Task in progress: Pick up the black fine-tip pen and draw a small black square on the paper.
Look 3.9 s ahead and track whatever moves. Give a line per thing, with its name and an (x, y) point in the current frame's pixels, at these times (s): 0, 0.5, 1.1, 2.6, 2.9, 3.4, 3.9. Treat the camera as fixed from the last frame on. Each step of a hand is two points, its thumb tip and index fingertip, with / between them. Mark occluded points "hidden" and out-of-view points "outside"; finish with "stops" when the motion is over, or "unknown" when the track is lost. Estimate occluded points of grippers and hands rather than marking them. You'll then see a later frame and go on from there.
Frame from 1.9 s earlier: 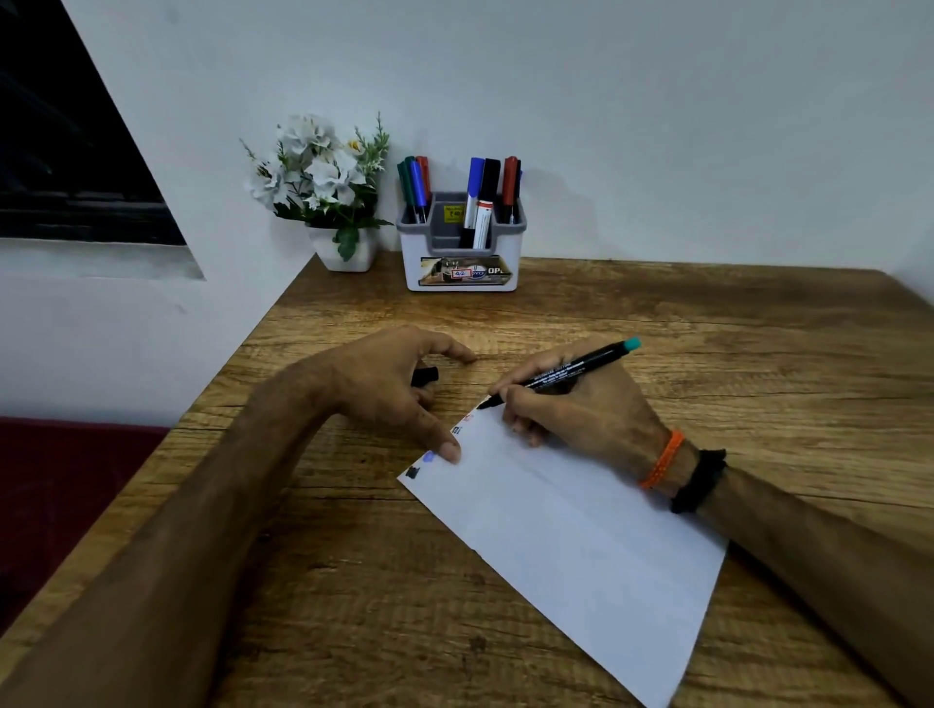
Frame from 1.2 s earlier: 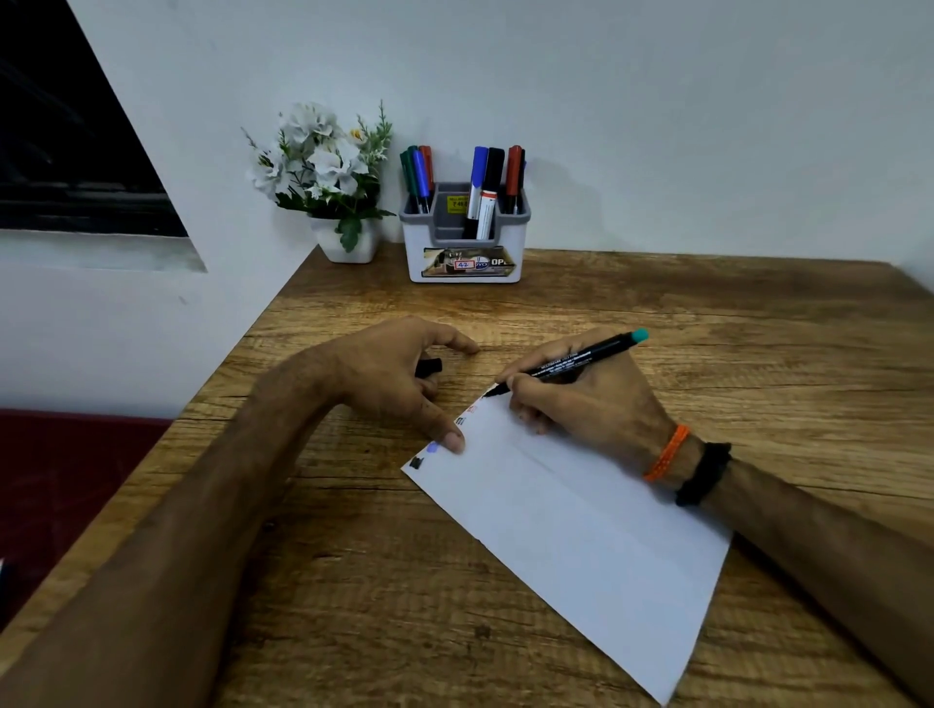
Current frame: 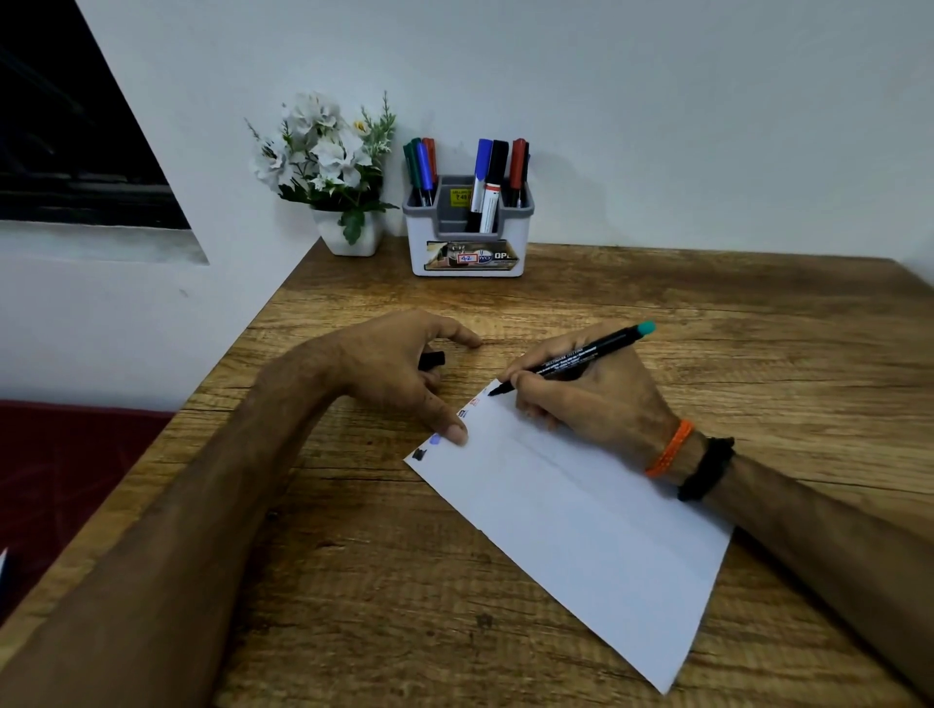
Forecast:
black fine-tip pen: (572, 359) (577, 349) (595, 315) (516, 321) (518, 325) (491, 289) (507, 306)
black pen cap: (432, 359) (433, 360) (452, 320) (456, 310) (459, 313) (442, 261) (495, 234)
left hand: (472, 429)/(491, 336) (473, 428)/(493, 336) (463, 328)/(485, 329) (474, 307)/(483, 318) (474, 313)/(486, 323) (468, 273)/(443, 236) (513, 255)/(459, 207)
right hand: (513, 371)/(509, 379) (525, 362)/(516, 365) (556, 306)/(528, 310) (521, 324)/(524, 325) (523, 328)/(524, 329) (509, 309)/(515, 267) (497, 328)/(499, 180)

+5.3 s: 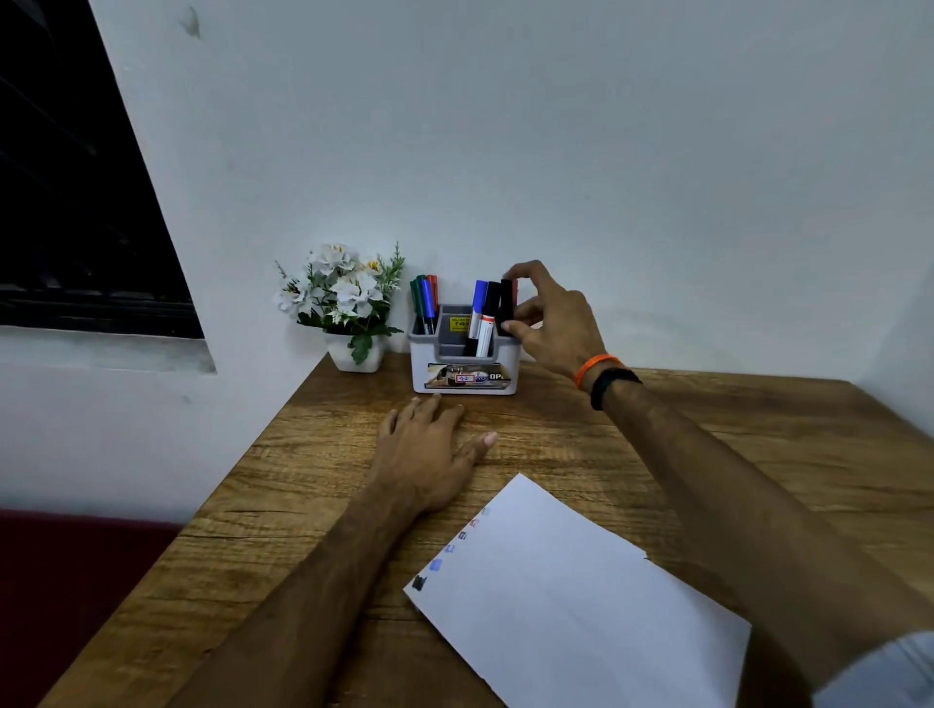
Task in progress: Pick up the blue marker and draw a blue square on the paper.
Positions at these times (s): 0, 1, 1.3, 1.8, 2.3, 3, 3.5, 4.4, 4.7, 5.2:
blue marker with black barrel: (428, 307) (428, 307) (423, 301) (415, 327) (425, 283) (508, 473) (507, 428) (530, 443) (543, 441) (577, 450)
blue marker cap: (426, 296) (426, 296) (421, 291) (403, 302) (421, 250) (462, 419) (452, 438) (471, 463) (455, 466) (440, 476)
left hand: (490, 431)/(463, 402) (439, 421)/(410, 396) (438, 420)/(409, 397) (440, 420)/(409, 398) (440, 421)/(407, 398) (495, 429)/(484, 416) (487, 444)/(489, 440) (531, 450)/(531, 470) (526, 502)/(514, 447) (495, 535)/(497, 467)
right hand: (506, 326)/(508, 274) (426, 312)/(426, 280) (424, 309)/(422, 275) (412, 323)/(427, 305) (415, 267)/(425, 266) (474, 462)/(483, 444) (513, 426)/(513, 422) (504, 431)/(533, 458) (513, 433)/(534, 447) (533, 459)/(509, 471)

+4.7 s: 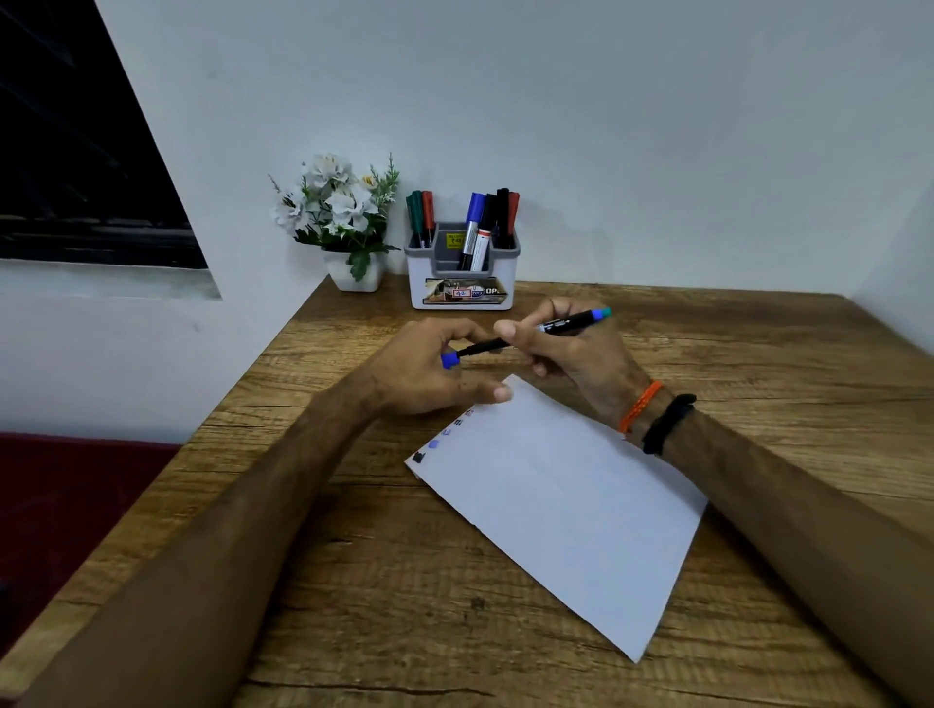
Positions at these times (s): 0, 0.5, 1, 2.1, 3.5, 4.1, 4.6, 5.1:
blue marker with black barrel: (531, 333) (564, 344) (558, 358) (554, 364) (561, 359) (575, 336) (566, 332) (512, 340)
blue marker cap: (450, 359) (437, 371) (440, 372) (440, 373) (440, 374) (456, 346) (471, 341) (459, 344)
left hand: (514, 386)/(505, 345) (487, 418)/(490, 364) (491, 413)/(489, 367) (491, 417)/(491, 363) (488, 411)/(491, 360) (470, 350)/(497, 345) (470, 344)/(481, 340) (478, 345)/(484, 340)
right hand: (503, 326)/(522, 338) (522, 354)/(500, 364) (510, 378)/(501, 382) (507, 382)/(501, 388) (513, 376)/(506, 382) (543, 335)/(508, 339) (535, 328)/(537, 332) (540, 325)/(510, 328)

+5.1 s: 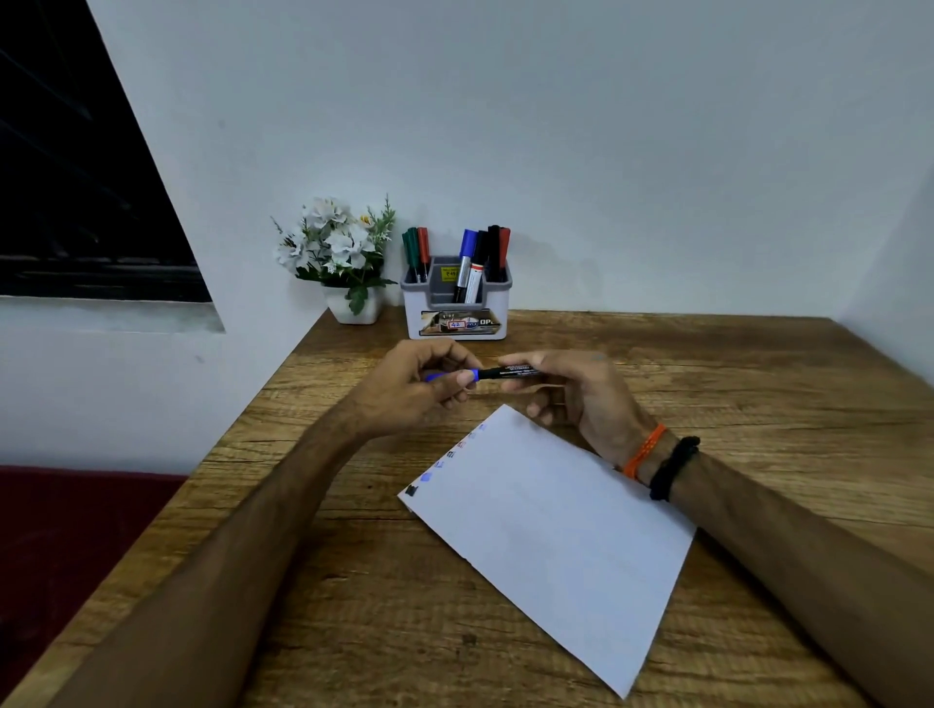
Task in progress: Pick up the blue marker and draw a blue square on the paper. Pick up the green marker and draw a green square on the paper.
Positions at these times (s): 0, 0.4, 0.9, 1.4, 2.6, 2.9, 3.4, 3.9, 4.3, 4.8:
blue marker with black barrel: (504, 372) (495, 371) (495, 360) (480, 365) (510, 217) (496, 252) stops
blue marker cap: (452, 377) (443, 368) (442, 356) (482, 311) (520, 177) (497, 236) stops
left hand: (470, 377)/(477, 372) (460, 360)/(461, 367) (461, 350)/(461, 352) (491, 332)/(445, 286) (468, 368)/(447, 345) (468, 367)/(448, 343) (466, 363)/(444, 342) (419, 355)/(388, 338) stops
right hand: (530, 357)/(501, 361) (512, 369)/(504, 371) (511, 358)/(505, 360) (472, 392)/(477, 264) (496, 241)/(523, 134) (497, 265)/(490, 199) (492, 249)/(490, 205) (421, 258)/(417, 234) (418, 264)/(409, 227) (410, 270)/(421, 239)

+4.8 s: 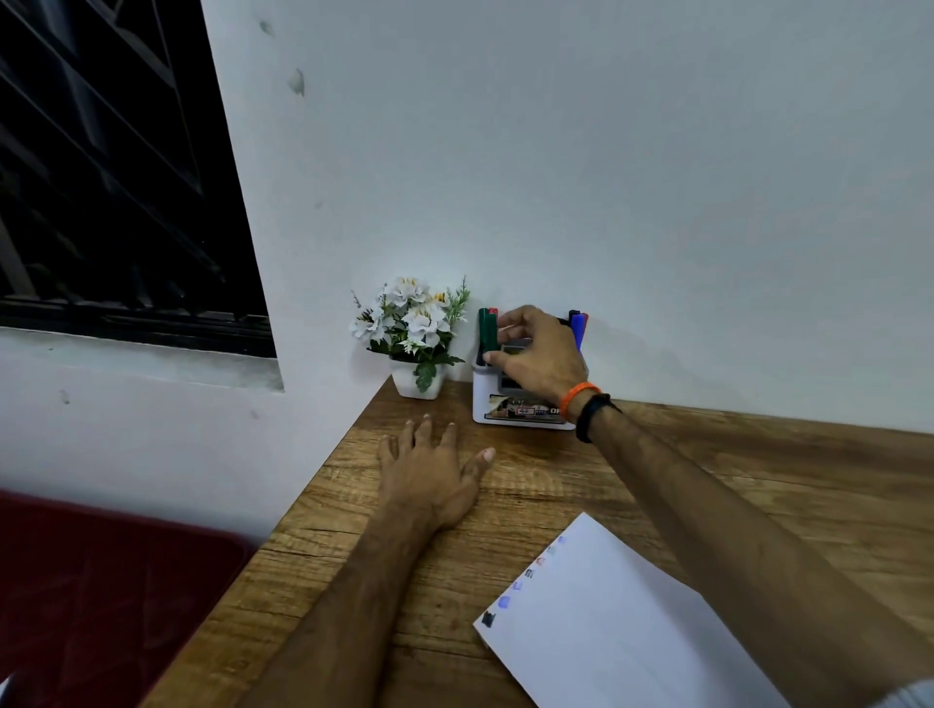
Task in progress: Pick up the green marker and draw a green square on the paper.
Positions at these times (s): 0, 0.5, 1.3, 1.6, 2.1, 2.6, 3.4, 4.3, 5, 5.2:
green marker with black barrel: (490, 350) (507, 302) (574, 487) (590, 479) (597, 485) (605, 490) (661, 491) (641, 506) stops
green marker cap: (490, 331) (514, 264) (524, 465) (527, 486) (544, 496) (536, 502) (514, 509) stops
left hand: (488, 446)/(452, 421) (488, 446)/(451, 421) (556, 477)/(546, 473) (558, 494)/(558, 489) (601, 493)/(597, 506) (611, 495)/(608, 502) (579, 570)/(571, 505) stops
right hand: (485, 355)/(498, 324) (501, 291)/(516, 279) (578, 520)/(588, 487) (596, 485)/(594, 472) (585, 468)/(594, 492) (592, 474)/(608, 495) (599, 496)/(604, 507) (587, 526)/(581, 531) stops

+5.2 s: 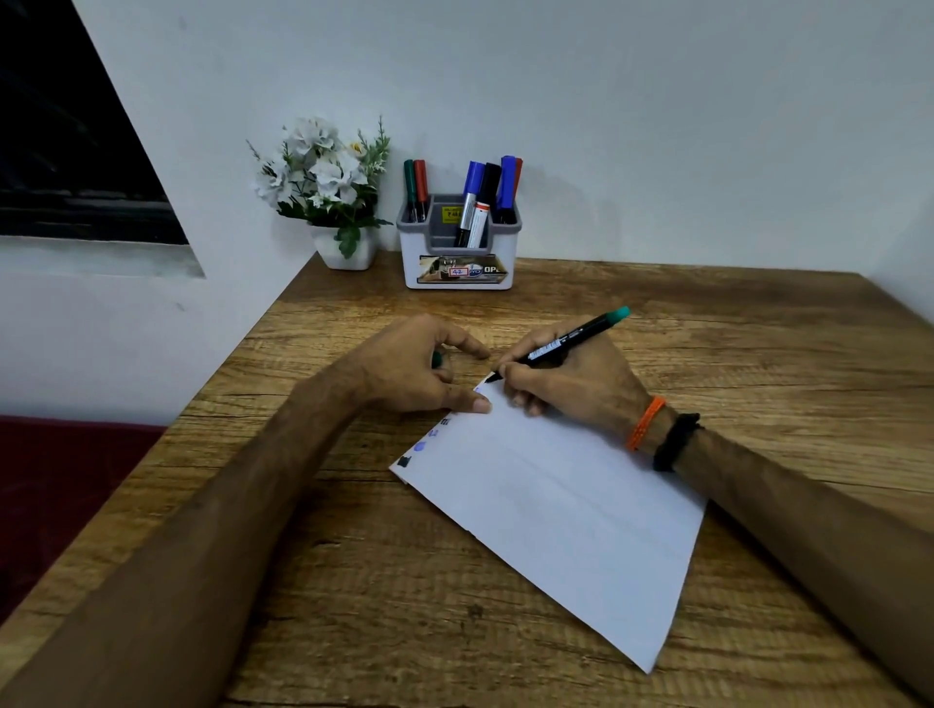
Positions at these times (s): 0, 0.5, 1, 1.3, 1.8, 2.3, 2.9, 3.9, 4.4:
green marker with black barrel: (559, 345) (562, 342) (564, 342) (569, 338) (591, 314) (571, 314) (535, 328) (501, 332) (488, 304)
green marker cap: (436, 358) (437, 359) (437, 359) (436, 358) (432, 326) (458, 337) (467, 340) (449, 326) (434, 277)
left hand: (494, 404)/(497, 349) (494, 402)/(496, 350) (494, 402)/(497, 348) (493, 402)/(495, 350) (462, 337)/(482, 320) (481, 369)/(466, 337) (497, 361)/(484, 338) (479, 331)/(471, 321) (469, 301)/(438, 254)
right hand: (507, 369)/(502, 372) (509, 364)/(503, 371) (512, 366)/(508, 370) (516, 359)/(512, 366) (549, 308)/(513, 316) (529, 313)/(531, 321) (503, 333)/(516, 331) (515, 323)/(514, 333) (504, 311)/(502, 296)

